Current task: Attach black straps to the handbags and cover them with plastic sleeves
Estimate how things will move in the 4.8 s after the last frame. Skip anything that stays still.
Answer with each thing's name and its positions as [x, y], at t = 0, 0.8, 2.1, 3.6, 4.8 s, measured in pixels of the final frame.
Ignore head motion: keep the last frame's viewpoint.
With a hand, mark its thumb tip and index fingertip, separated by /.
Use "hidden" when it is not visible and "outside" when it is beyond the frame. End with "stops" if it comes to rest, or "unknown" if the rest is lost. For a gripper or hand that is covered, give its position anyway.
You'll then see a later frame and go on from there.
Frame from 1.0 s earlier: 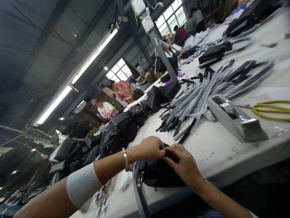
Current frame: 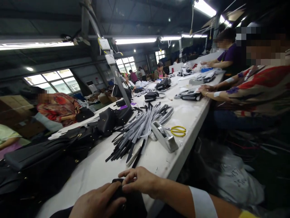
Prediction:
black handbag with gold clasp: [125, 205] outside [115, 216] outside outside
black strap in plastic sleeve: [119, 183] [122, 192] [115, 195] [113, 201] [113, 203]
slim tool with pale handle: [133, 158] [133, 158] [133, 158] [129, 160] [126, 201]
left hand: [119, 195]/[124, 187] [118, 201]/[118, 190] [120, 196]/[114, 193] [115, 200]/[112, 195] [116, 202]/[114, 195]
right hand: [120, 192]/[121, 188] [151, 181]/[150, 183] [123, 195]/[125, 199] [128, 159]/[128, 156] [123, 206]/[123, 217]

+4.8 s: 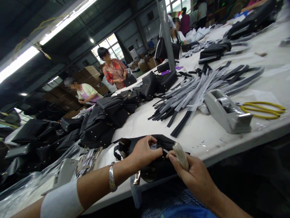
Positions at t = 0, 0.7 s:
black strap in plastic sleeve: [159, 149] [160, 155]

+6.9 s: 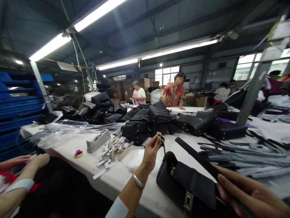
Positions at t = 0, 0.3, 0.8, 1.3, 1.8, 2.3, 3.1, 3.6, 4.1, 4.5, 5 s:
black strap in plastic sleeve: [211, 170] [208, 169] [212, 183] [215, 181] [209, 182] [272, 206] [214, 178] [198, 172] [187, 154] [198, 151] [237, 161]
left hand: [160, 139]/[159, 134] [178, 150]/[180, 143] [177, 155]/[182, 152] [176, 152]/[179, 148] [175, 148]/[181, 148] [190, 170]/[197, 162] [179, 145]/[179, 139] [169, 144]/[171, 139] [190, 162]/[190, 152] [201, 164]/[202, 156] [203, 165]/[203, 155]
right hand: [214, 176]/[205, 171] [193, 156]/[191, 162] [193, 161]/[191, 165] [198, 163]/[192, 162] [195, 167]/[188, 170] [196, 155]/[190, 151] [209, 169]/[203, 171] [191, 167]/[190, 173] [189, 152]/[187, 141] [188, 142]/[181, 143] [283, 132]/[264, 130]

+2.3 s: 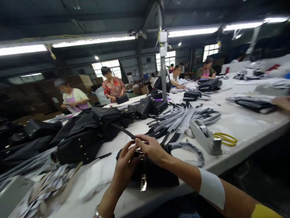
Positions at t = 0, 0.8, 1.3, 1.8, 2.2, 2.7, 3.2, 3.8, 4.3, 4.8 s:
black strap in plastic sleeve: [174, 147] [150, 151] [140, 154] [128, 145] [134, 138] [156, 131] [159, 137] [158, 141] [158, 140] [162, 136]
left hand: [137, 155]/[139, 146] [119, 141]/[120, 135] [108, 147]/[112, 139] [127, 154]/[129, 142] [139, 147]/[139, 139] [142, 146]/[141, 137] [145, 152]/[142, 142] [146, 150]/[146, 143] [146, 150]/[145, 143] [146, 151]/[147, 146]
right hand: [134, 142]/[131, 140] [145, 147]/[144, 150] [133, 155]/[136, 159] [128, 143]/[128, 132] [122, 135]/[120, 138] [167, 101]/[161, 103] [146, 141]/[145, 141] [150, 144]/[147, 141] [149, 146]/[147, 143] [154, 139]/[153, 137]

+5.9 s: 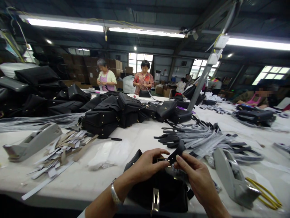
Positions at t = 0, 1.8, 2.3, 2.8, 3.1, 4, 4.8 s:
black strap in plastic sleeve: [178, 154] [168, 162] [169, 162] [145, 155] [140, 153] [151, 151] [151, 169]
left hand: [171, 163]/[172, 155] [149, 159]/[149, 150] [153, 164]/[150, 152] [128, 150]/[129, 149] [97, 156]/[98, 159] [156, 160]/[154, 145] [150, 173]/[150, 163]

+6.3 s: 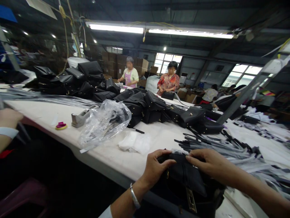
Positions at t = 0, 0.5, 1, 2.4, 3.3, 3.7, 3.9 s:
black handbag with gold clasp: [190, 185] [189, 187] [188, 180] [200, 189] stops
black strap in plastic sleeve: [184, 155] [174, 155] [218, 170] [229, 156] [234, 156] [236, 160] [236, 160]
left hand: [175, 161]/[172, 153] [177, 166]/[176, 158] [167, 162]/[166, 157] [190, 152]/[190, 148] [199, 155]/[193, 159] [203, 159]/[195, 163] [201, 157]/[194, 161]
right hand: [185, 157]/[192, 168] [176, 160]/[182, 169] [171, 164]/[172, 161] [199, 156]/[189, 148] [230, 148]/[219, 150] [221, 153]/[209, 148] [228, 154]/[213, 149]

